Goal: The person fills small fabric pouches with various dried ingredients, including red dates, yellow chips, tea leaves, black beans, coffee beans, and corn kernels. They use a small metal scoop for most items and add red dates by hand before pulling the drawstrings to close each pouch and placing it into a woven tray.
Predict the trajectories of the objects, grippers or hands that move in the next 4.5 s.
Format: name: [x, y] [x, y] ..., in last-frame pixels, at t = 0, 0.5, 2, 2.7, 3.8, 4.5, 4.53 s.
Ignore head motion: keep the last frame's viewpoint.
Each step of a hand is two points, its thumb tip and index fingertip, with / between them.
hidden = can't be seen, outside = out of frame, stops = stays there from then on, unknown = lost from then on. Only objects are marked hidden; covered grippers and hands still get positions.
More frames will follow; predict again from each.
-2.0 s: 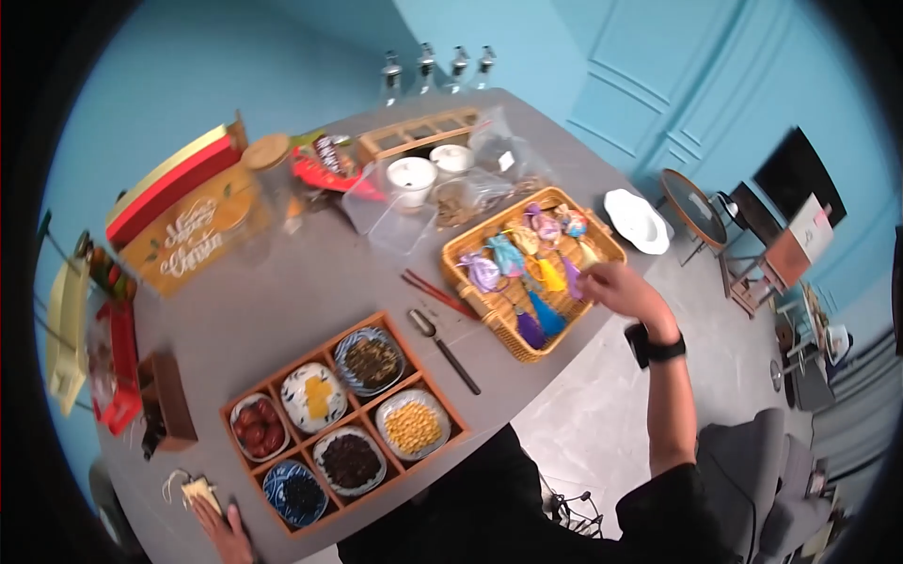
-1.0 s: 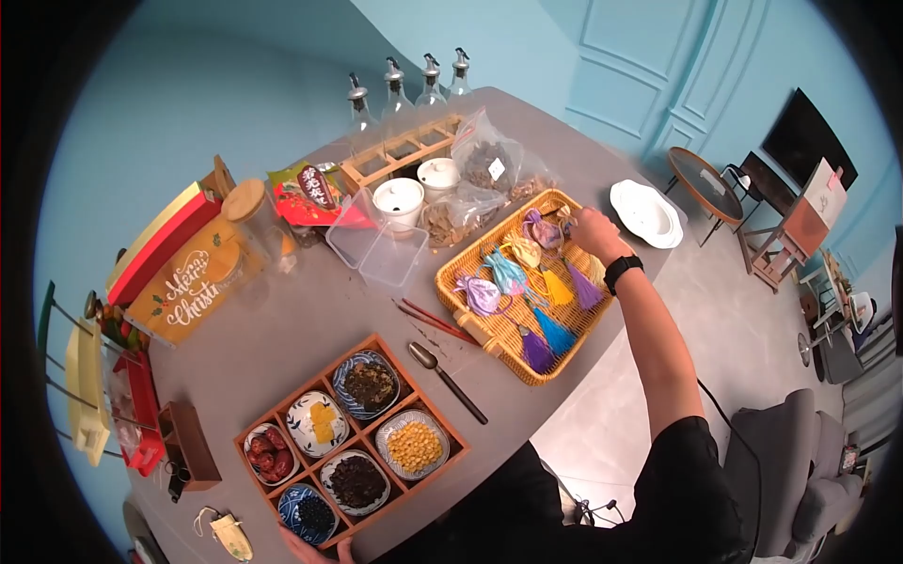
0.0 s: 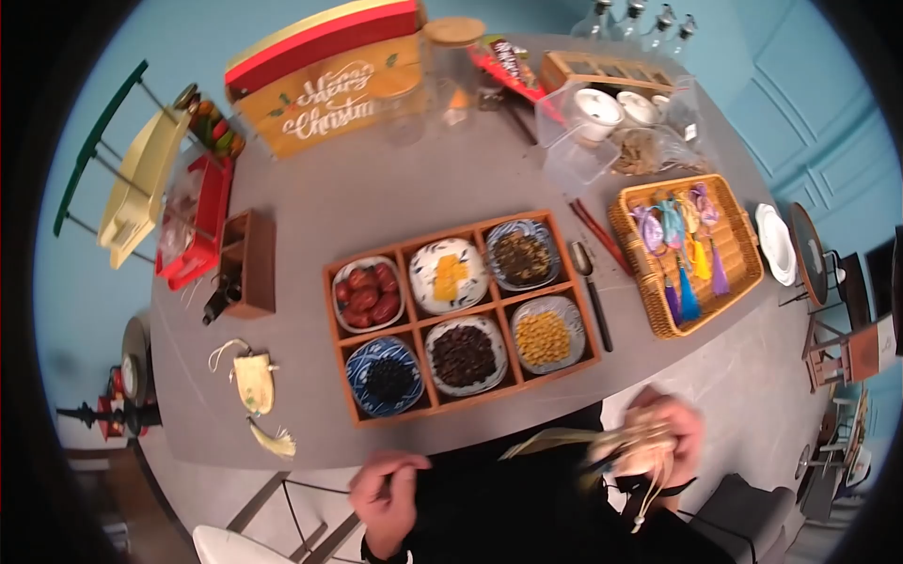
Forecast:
beige floral drawstring pouch: [638, 446] [432, 464] [474, 453] [467, 462] [441, 457] stops
pinch of yellow chips: hidden hidden hidden hidden hidden [428, 398] [434, 367]
left hand: [404, 465]/[408, 457] [448, 479]/[431, 440] [458, 462]/[456, 472] [427, 446]/[444, 437] [423, 432]/[445, 431] [437, 457]/[439, 432] [440, 462]/[438, 432]
right hand: [652, 447]/[642, 414] [468, 486]/[453, 460] [504, 460]/[490, 451] [494, 485]/[476, 444] [483, 480]/[472, 466] [466, 420]/[447, 409] [467, 382]/[450, 370]

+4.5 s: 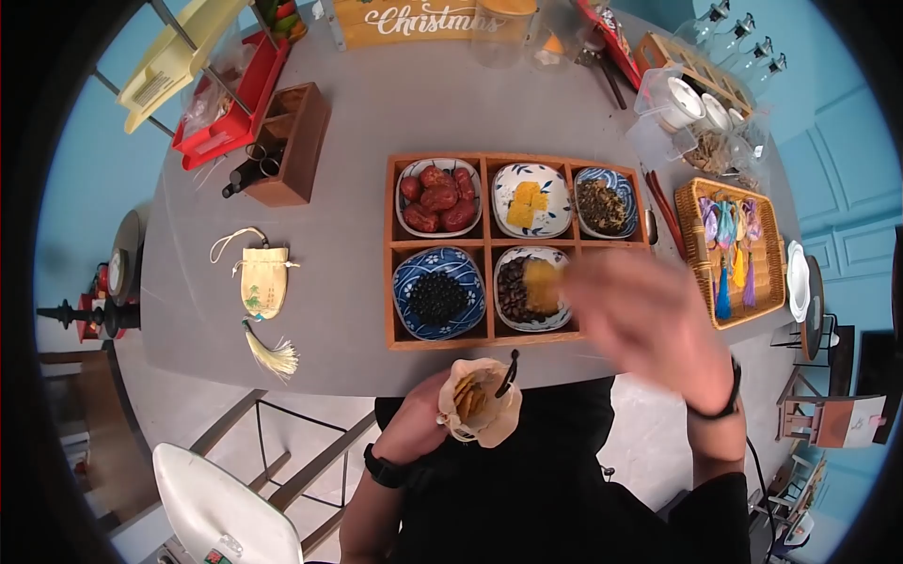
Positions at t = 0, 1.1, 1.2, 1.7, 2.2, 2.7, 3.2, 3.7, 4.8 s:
beige floral drawstring pouch: [480, 402] [465, 426] [465, 424] [476, 412] [492, 407] [489, 409] [478, 424] [480, 423] [489, 429]
pinch of yellow chips: [542, 285] [532, 207] [532, 207] hidden hidden hidden hidden hidden hidden
pinch of yellow chips: hidden hidden hidden [493, 411] [525, 389] [536, 202] [533, 206] hidden hidden
left hand: [480, 404]/[480, 370] [483, 408]/[489, 390] [480, 402]/[486, 387] [483, 392]/[496, 383] [494, 397]/[500, 376] [486, 401]/[489, 377] [490, 400]/[496, 369] [493, 409]/[496, 374] [487, 411]/[502, 396]
right hand: [583, 307]/[569, 290] [493, 429]/[487, 403] [495, 425]/[488, 400] [520, 416]/[519, 394] [564, 383]/[553, 364] [561, 221]/[558, 203] [499, 426]/[498, 405] [503, 426]/[500, 411] [522, 421]/[485, 359]

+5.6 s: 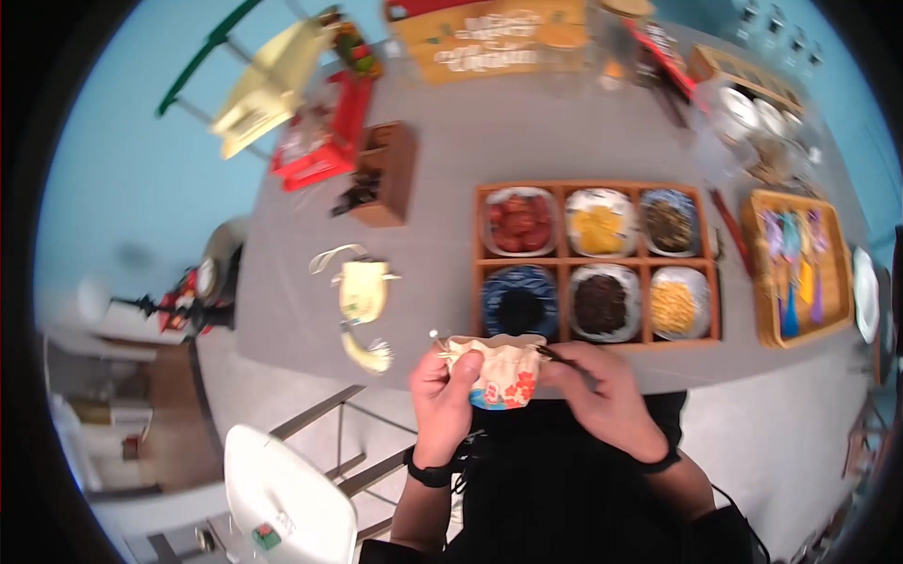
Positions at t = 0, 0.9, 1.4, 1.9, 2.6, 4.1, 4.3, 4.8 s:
beige floral drawstring pouch: [497, 372] [362, 273] [366, 285] stops
pink and purple tasseled pouch: [816, 232] [816, 232] [832, 235] [853, 240] [613, 381] [630, 367] stops
left hand: [467, 356]/[471, 343] [404, 320]/[373, 278] unknown
right hand: [551, 372]/[548, 358] [836, 302]/[830, 283] unknown

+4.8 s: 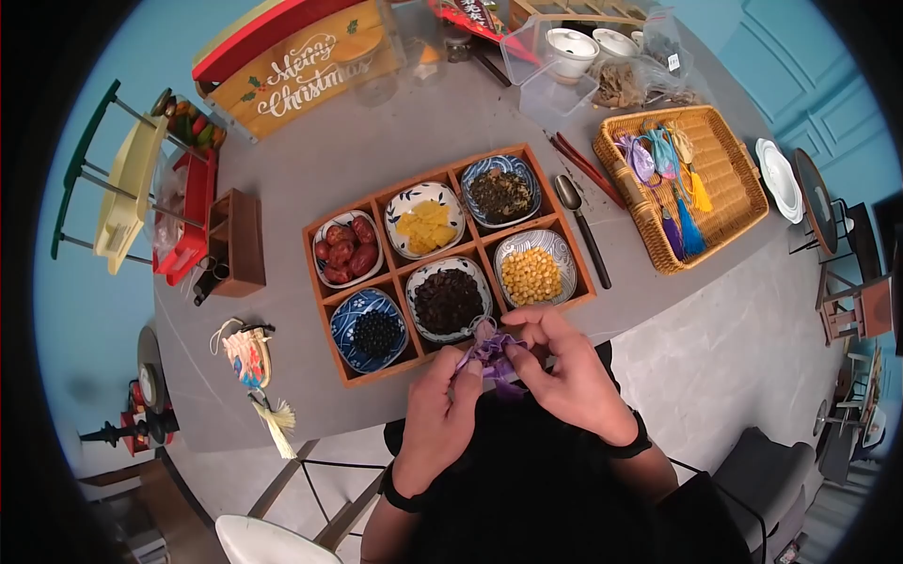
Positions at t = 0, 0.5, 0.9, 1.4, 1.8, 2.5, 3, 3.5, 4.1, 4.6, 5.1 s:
pink and purple tasseled pouch: [492, 357] [482, 366] [482, 372] [471, 371] [468, 367] [476, 333] [491, 324] [528, 287] [498, 250] [482, 265] [441, 212]
left hand: [473, 364]/[470, 375] [486, 381]/[486, 379] [484, 405]/[470, 411] [466, 394]/[463, 397] [454, 378]/[459, 387] [463, 303]/[450, 309] [477, 279]/[468, 286] [459, 242]/[465, 198] [531, 318]/[510, 223] [507, 321]/[477, 253] [434, 251]/[418, 206]
right hand: [520, 347]/[514, 319] [511, 363]/[506, 339] [512, 344]/[522, 335] [505, 353]/[501, 326] [525, 385]/[508, 376] [524, 372]/[514, 366] [535, 365]/[536, 352] [556, 317]/[557, 298] [536, 278]/[530, 258] [535, 295]/[525, 281] [615, 272]/[628, 255]

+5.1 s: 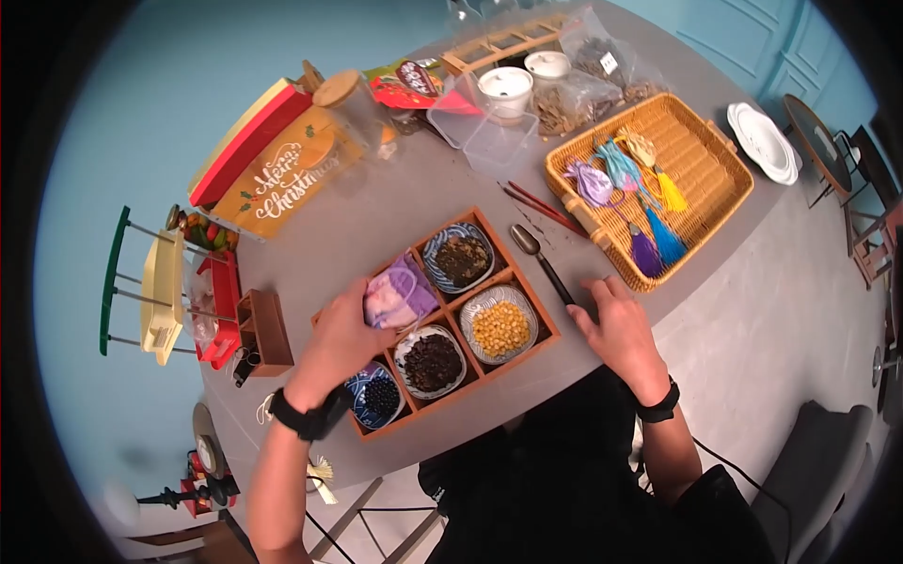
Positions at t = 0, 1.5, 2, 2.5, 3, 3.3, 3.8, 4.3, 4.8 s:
pink and purple tasseled pouch: [398, 296] [431, 252] [441, 252] [439, 253] [445, 253] [450, 250] [450, 249] [438, 258] [439, 253]
metal scoop with black handle: [546, 268] [508, 261] [481, 248] [478, 247] [488, 247] [481, 238] [487, 245] [492, 250] [493, 243]
left hand: [396, 330]/[379, 295] [417, 280]/[409, 242] [410, 268]/[416, 239] [402, 257]/[407, 235] [403, 252]/[409, 232] [408, 267]/[408, 249] [406, 268]/[398, 249] [397, 271]/[391, 251] [397, 250]/[411, 228]
right hand: [576, 309]/[589, 288] [542, 277]/[530, 263] [502, 247]/[484, 247] [495, 252]/[480, 250] [504, 251]/[490, 246] [493, 248]/[481, 232] [505, 253]/[490, 240] [516, 256]/[506, 245] [517, 247]/[509, 238]

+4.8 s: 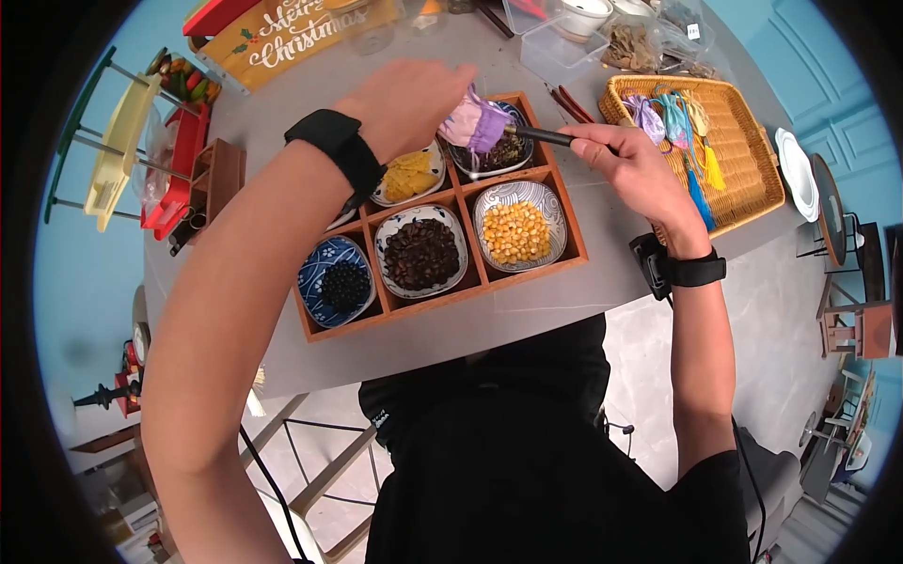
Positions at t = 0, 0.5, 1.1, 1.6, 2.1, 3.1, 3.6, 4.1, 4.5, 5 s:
pink and purple tasseled pouch: [474, 123] [470, 117] [479, 127] [481, 120] [482, 118] [494, 114] [488, 116] [477, 115] [478, 112] [486, 107]
metal scoop with black handle: [540, 134] [543, 126] [537, 126] [538, 127] [544, 132] [544, 120] [543, 125] [547, 135] [544, 127] [541, 107]
left hand: [422, 105]/[451, 84] [420, 105]/[446, 84] [430, 133]/[440, 107] [424, 122]/[435, 96] [431, 120]/[433, 97] [441, 114]/[458, 85] [439, 109]/[449, 85] [432, 110]/[442, 85] [418, 86]/[450, 73] [422, 92]/[456, 74]
right hand: [577, 144]/[564, 134] [587, 143]/[571, 132] [564, 139]/[550, 119] [578, 146]/[561, 124] [587, 150]/[572, 129] [575, 136]/[559, 118] [580, 143]/[567, 120] [594, 153]/[582, 136] [578, 133]/[561, 119] [577, 124]/[560, 111]

